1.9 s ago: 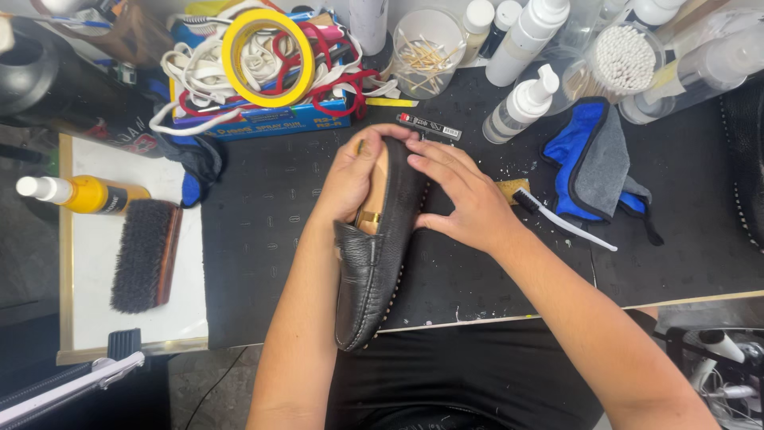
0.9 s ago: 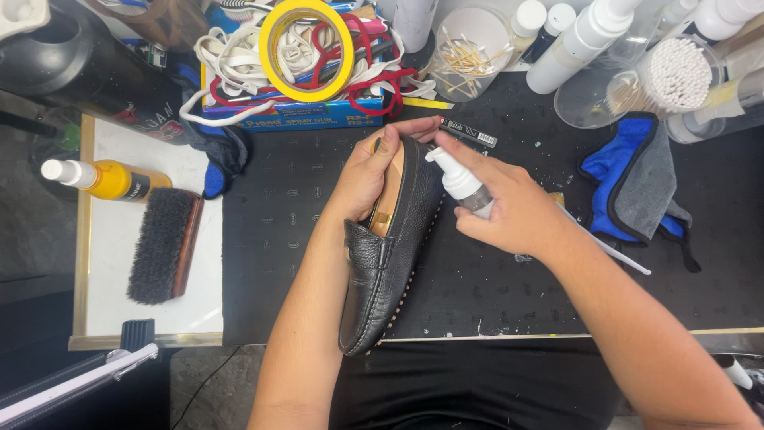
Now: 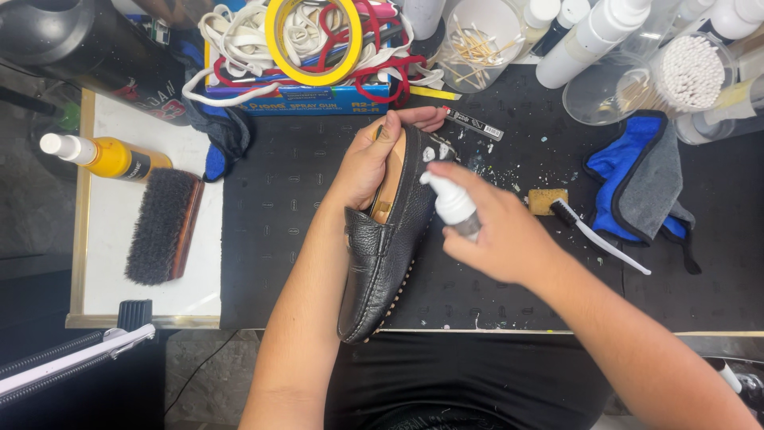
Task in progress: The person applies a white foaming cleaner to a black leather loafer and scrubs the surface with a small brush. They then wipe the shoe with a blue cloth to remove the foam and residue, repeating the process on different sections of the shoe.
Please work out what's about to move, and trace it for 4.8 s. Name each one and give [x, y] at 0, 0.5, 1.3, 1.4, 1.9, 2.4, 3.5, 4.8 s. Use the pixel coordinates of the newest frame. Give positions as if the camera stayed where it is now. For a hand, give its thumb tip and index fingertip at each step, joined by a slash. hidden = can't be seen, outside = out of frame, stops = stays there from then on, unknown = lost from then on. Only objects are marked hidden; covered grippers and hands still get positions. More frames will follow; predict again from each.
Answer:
small foam pump bottle: [455, 207] [436, 253] [429, 329] [430, 323] [442, 279] [443, 229] [460, 207] [477, 171]
left hand: [392, 110]/[435, 111] [392, 111]/[436, 113] [378, 101]/[420, 96] [378, 101]/[420, 96] [381, 100]/[423, 96] [390, 105]/[433, 107] [391, 105]/[433, 108] [398, 106]/[440, 107]
right hand: [449, 235]/[438, 169] [435, 274]/[412, 216] [444, 357]/[384, 319] [443, 352]/[388, 314] [443, 300]/[403, 251] [445, 253]/[409, 196] [452, 237]/[438, 173] [461, 205]/[449, 134]

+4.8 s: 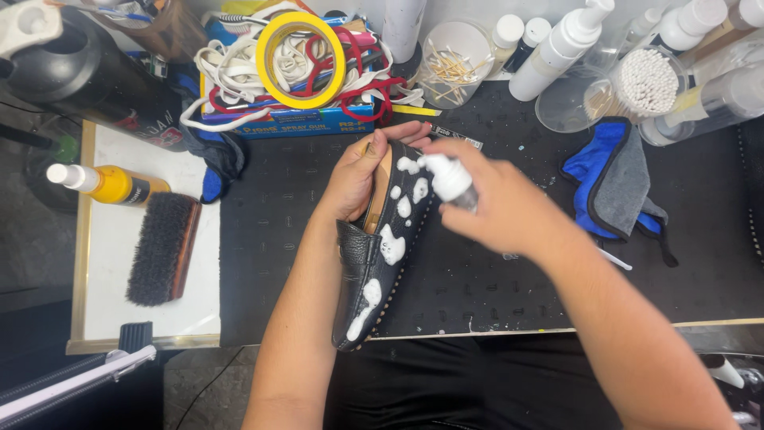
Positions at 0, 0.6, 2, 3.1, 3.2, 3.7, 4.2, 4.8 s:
small foam pump bottle: [451, 182] [503, 126] [535, 128] stops
small white-handled brush: [614, 259] [614, 259] [459, 178] [463, 154] [448, 189] [449, 197] [449, 199] [444, 190]
right hand: [442, 214]/[425, 151] [481, 146]/[512, 52] [468, 205]/[462, 192] [463, 177]/[457, 169] [459, 200]/[452, 191] [458, 215]/[456, 210] [452, 232]/[450, 230] [452, 214]/[448, 203]

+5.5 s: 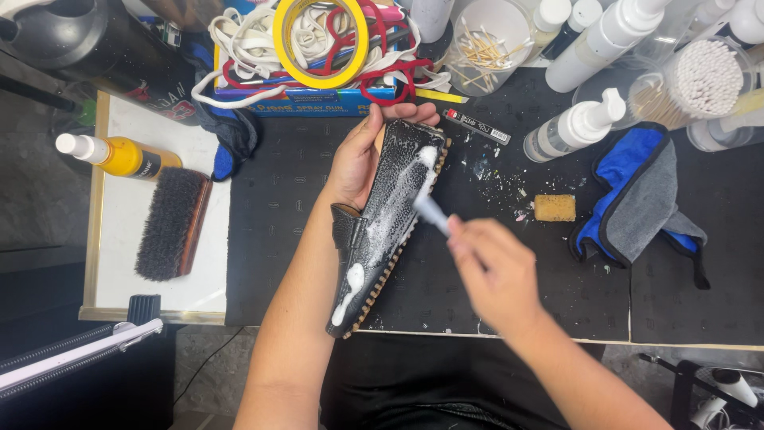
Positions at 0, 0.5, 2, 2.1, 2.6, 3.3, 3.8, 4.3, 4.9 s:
black leather loafer: [388, 221] [391, 228] [398, 228] stops
small white-handled brush: [445, 225] [471, 171] [435, 276] [438, 258] [433, 269] [451, 252] [435, 257] [430, 244] [449, 159]
left hand: [373, 105]/[413, 108] [386, 109]/[431, 116] [393, 117]/[430, 124] [394, 118]/[430, 125] [395, 116]/[429, 123] [389, 112]/[418, 118] [394, 115]/[421, 120] [397, 115]/[425, 121] [388, 116]/[425, 108]
right hand: [453, 248]/[450, 236] [488, 194]/[486, 190] [441, 282]/[453, 278] [445, 270]/[450, 267] [424, 287]/[445, 285] [454, 275]/[448, 260] [446, 272]/[458, 279] [452, 250]/[445, 240] [459, 172]/[464, 165]

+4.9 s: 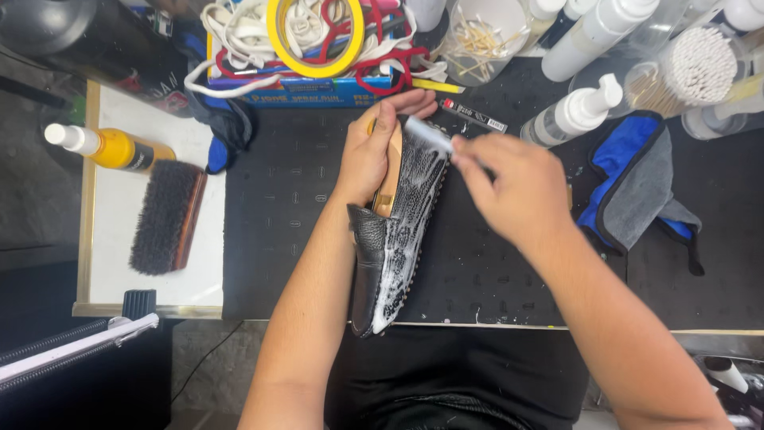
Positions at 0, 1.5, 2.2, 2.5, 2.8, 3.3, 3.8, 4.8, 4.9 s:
black leather loafer: [398, 222] [376, 215] [377, 229] [361, 209] [378, 203] [390, 201] [383, 203] [399, 217] [402, 219]
small white-handled brush: [448, 145] [457, 152] [433, 175] [436, 266] [474, 274] [483, 278] [472, 278] [442, 232] [442, 247]
left hand: [386, 102]/[421, 94] [351, 130]/[353, 118] [329, 211]/[341, 206] [316, 196]/[321, 186] [360, 184]/[357, 178] [375, 176]/[368, 203] [359, 184]/[361, 208] [346, 182]/[376, 210] [347, 170]/[373, 210]
right hand: [458, 157]/[462, 151] [459, 163]/[461, 150] [439, 191]/[436, 172] [451, 272]/[443, 259] [486, 281]/[483, 267] [493, 280]/[491, 266] [487, 284]/[482, 271] [462, 242]/[458, 231] [463, 249]/[460, 240]

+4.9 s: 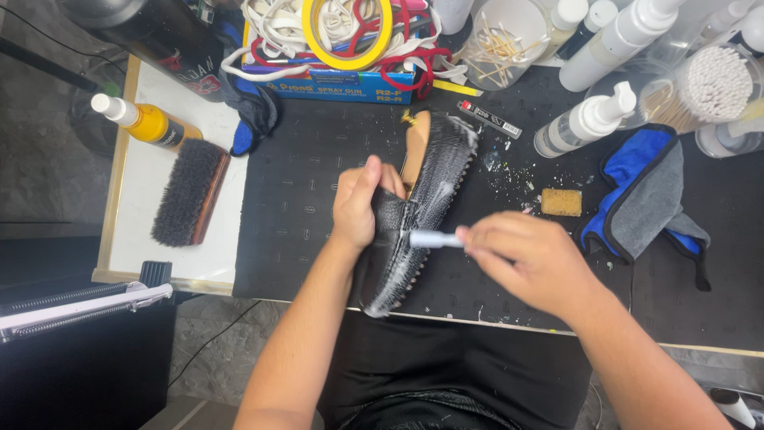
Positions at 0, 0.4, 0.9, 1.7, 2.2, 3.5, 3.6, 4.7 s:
black leather loafer: [418, 211] [417, 213] [425, 218] [426, 210] [425, 203] [421, 196] [423, 197] [425, 205]
small white-handled brush: [455, 240] [459, 211] [499, 179] [524, 172] [450, 242] [406, 258] [418, 256] [469, 203]
left hand: [369, 160]/[391, 202] [382, 150]/[393, 194] [397, 167]/[403, 206] [390, 157]/[399, 199] [381, 148]/[392, 190] [381, 149]/[391, 190] [381, 148]/[390, 189] [369, 158]/[398, 195]
right hand: [475, 244]/[473, 235] [477, 223]/[475, 213] [511, 186]/[510, 173] [523, 198]/[525, 193] [471, 239]/[473, 230] [423, 266]/[412, 260] [438, 273]/[420, 264] [468, 221]/[464, 209]

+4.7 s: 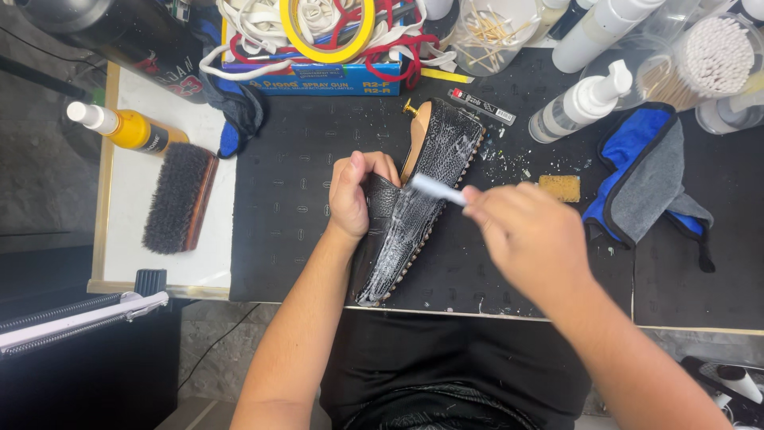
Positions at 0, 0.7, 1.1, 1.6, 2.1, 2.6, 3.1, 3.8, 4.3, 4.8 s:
small white-handled brush: [458, 198] [401, 297] [415, 301] [401, 328] [414, 303] [424, 266] [467, 170] [491, 129] [514, 142] [470, 170]
left hand: [354, 156]/[387, 192] [351, 149]/[384, 191] [350, 151]/[384, 191] [350, 155]/[387, 191] [347, 155]/[383, 190] [344, 157]/[380, 192] [353, 162]/[386, 193] [368, 174]/[385, 196] [374, 175]/[386, 199] [375, 172]/[384, 198]
right hand: [458, 218]/[453, 205] [429, 301]/[428, 288] [429, 317]/[425, 298] [410, 328]/[417, 314] [432, 313]/[435, 299] [435, 266]/[441, 254] [464, 180]/[472, 182] [491, 132]/[500, 134] [517, 151]/[529, 154] [476, 176]/[487, 175]

